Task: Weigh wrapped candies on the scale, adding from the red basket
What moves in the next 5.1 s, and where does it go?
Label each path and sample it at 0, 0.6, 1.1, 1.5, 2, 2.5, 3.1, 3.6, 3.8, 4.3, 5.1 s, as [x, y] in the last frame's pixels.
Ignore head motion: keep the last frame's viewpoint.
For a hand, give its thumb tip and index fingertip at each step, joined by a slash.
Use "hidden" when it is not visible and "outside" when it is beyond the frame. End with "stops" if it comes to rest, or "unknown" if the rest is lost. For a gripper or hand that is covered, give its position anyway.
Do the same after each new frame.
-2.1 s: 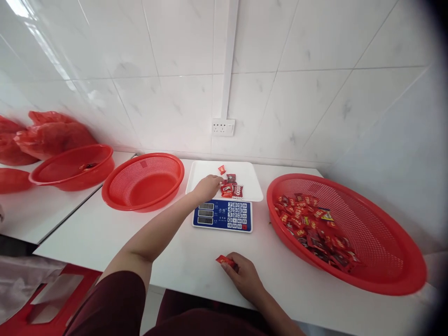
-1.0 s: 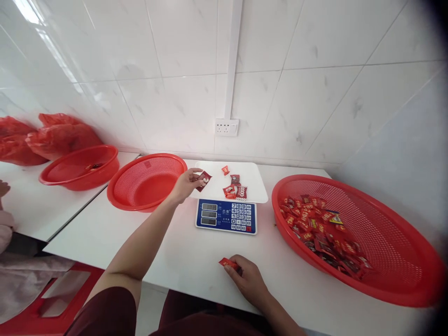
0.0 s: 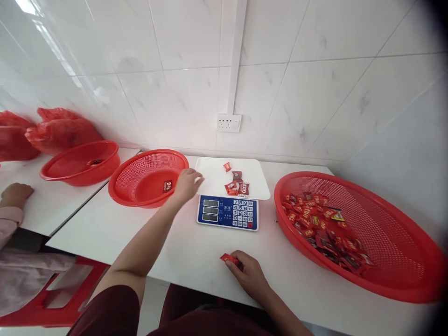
red wrapped candy: [230, 187] [223, 182] [219, 177] [198, 173] [166, 189] stops
red-orange candy with yellow lettering: [232, 192] [232, 192] [232, 192] [232, 192] [232, 192] [232, 192] [231, 188] [216, 192] [213, 213] [182, 198] [150, 183]
red-orange candy with yellow lettering: [228, 259] [228, 258] [228, 258] [229, 258] [228, 257] [229, 258] [228, 258] [228, 258] [228, 258] [228, 258] [239, 233]
left hand: [202, 178]/[203, 179] [226, 183]/[223, 183] [223, 181]/[221, 178] [202, 174]/[200, 179] [213, 183]/[211, 180] [231, 190]/[235, 187] [230, 189]/[231, 189] [221, 196]/[216, 192] [212, 207]/[207, 209] [165, 174]/[165, 174] unknown
right hand: [228, 260]/[229, 266] [228, 259]/[230, 265] [228, 259]/[230, 265] [228, 259]/[230, 266] [228, 260]/[230, 266] [228, 260]/[230, 266] [228, 260]/[230, 266] [228, 260]/[230, 266] [227, 260]/[229, 266] [227, 259]/[230, 267] [239, 238]/[232, 239]

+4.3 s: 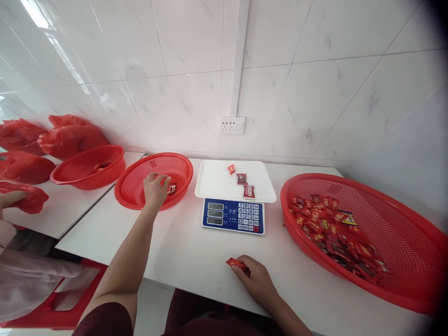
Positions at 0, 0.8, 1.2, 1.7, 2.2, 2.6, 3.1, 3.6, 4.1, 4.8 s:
red-orange candy with yellow lettering: [187, 201] [155, 186] stops
red-orange candy with yellow lettering: [234, 263] [245, 237] [224, 232] [231, 241] [230, 239] [230, 236] [232, 240] [231, 239] [209, 206] [197, 190]
small orange square candy: [231, 169] [231, 169] [231, 169] [231, 169] [231, 169] [230, 168] [222, 167] [165, 195] stops
large dark red candy with white letters: [249, 191] [249, 191] [249, 191] [249, 191] [249, 191] [249, 191] [249, 191] [249, 191] [232, 183] [215, 191]
right hand: [233, 264]/[236, 272] [245, 242]/[238, 243] [252, 196]/[252, 196] [253, 185]/[251, 172] [235, 179]/[238, 174] [228, 170]/[234, 169] [220, 170]/[222, 168] [226, 180]/[229, 171] [232, 188]/[226, 176] [239, 180]/[234, 174]

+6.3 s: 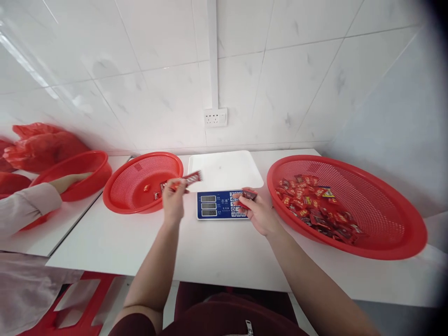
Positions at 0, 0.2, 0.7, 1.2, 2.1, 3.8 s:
red-orange candy with yellow lettering: [174, 186] [184, 193] [213, 212] [177, 190] [234, 217] [212, 169]
dark maroon square candy: [249, 194] [244, 196] [228, 214] [198, 203] [155, 187] [155, 187]
large dark red candy with white letters: [192, 177] [149, 177] [150, 189] stops
left hand: [184, 179]/[182, 183] [151, 171]/[143, 167] [226, 211]/[222, 213] [185, 191]/[177, 185] [231, 218]/[226, 223] [244, 243]/[248, 244]
right hand: [239, 196]/[242, 191] [238, 200]/[239, 193] [227, 220]/[227, 196] [232, 218]/[227, 204] [239, 215]/[239, 224] unknown

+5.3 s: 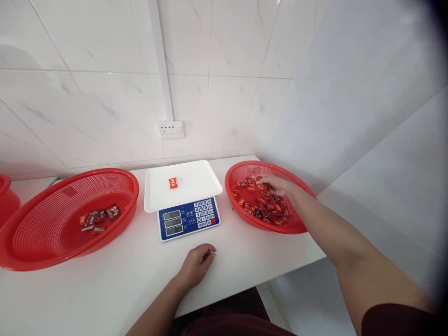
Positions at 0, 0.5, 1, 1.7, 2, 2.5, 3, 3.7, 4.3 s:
red candy with yellow label: hidden hidden hidden hidden hidden [202, 212] [173, 188] [171, 192] [171, 192]
red-orange candy with yellow lettering: hidden hidden hidden hidden hidden hidden hidden [206, 238] [206, 252]
dark brown and red candy: hidden hidden hidden hidden hidden hidden [217, 226] [224, 260] [222, 270]
left hand: [212, 254]/[216, 253] [212, 254]/[216, 254] [211, 256]/[216, 254] [211, 256]/[216, 254] [212, 254]/[215, 254] [204, 221]/[201, 212] [179, 193]/[176, 185] [208, 240]/[209, 243] [204, 249]/[201, 264]
right hand: [255, 183]/[254, 181] [258, 183]/[256, 183] [209, 173]/[209, 171] [234, 171]/[234, 169] [256, 185]/[254, 177] [199, 199]/[201, 194] [211, 212]/[215, 209] [210, 241]/[207, 238] [208, 253]/[210, 257]

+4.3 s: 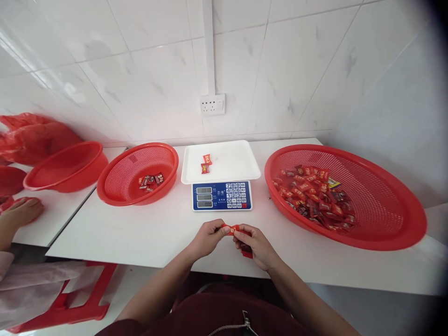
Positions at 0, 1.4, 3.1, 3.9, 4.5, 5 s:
red-orange candy with yellow lettering: [232, 230] [219, 156] stops
dark brown and red candy: [246, 250] [230, 230] [215, 167] stops
left hand: [230, 226]/[225, 238] [233, 236]/[241, 223] [233, 237]/[233, 241] stops
right hand: [234, 231]/[235, 235] [236, 227]/[235, 235] [326, 205]/[315, 201] [302, 187]/[294, 180] [288, 193]/[286, 180] [291, 189]/[290, 188]

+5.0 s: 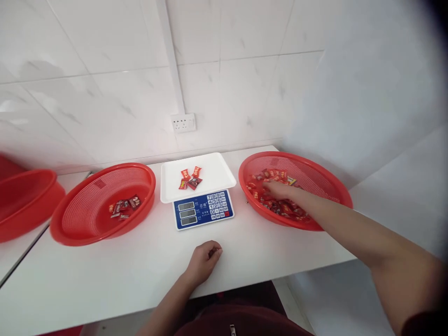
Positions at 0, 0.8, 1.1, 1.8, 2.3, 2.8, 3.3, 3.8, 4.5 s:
small red-orange candy: hidden [221, 225] [206, 213] [167, 181] stops
small bunch of red candies: hidden [229, 223] [230, 223] [231, 230] [229, 237] [259, 214] hidden hidden hidden
left hand: [220, 250]/[223, 254] [226, 234]/[221, 216] [207, 214]/[210, 207] [223, 236]/[225, 221] [220, 240]/[223, 237] [216, 239]/[214, 236] [218, 247]/[219, 247] stops
right hand: [263, 192]/[262, 191] [223, 227]/[225, 227] [217, 228]/[222, 226] [225, 233]/[222, 224] [222, 238]/[227, 241] [251, 217]/[246, 211] [290, 204]/[278, 197] [278, 209]/[273, 203] [262, 206]/[258, 205]

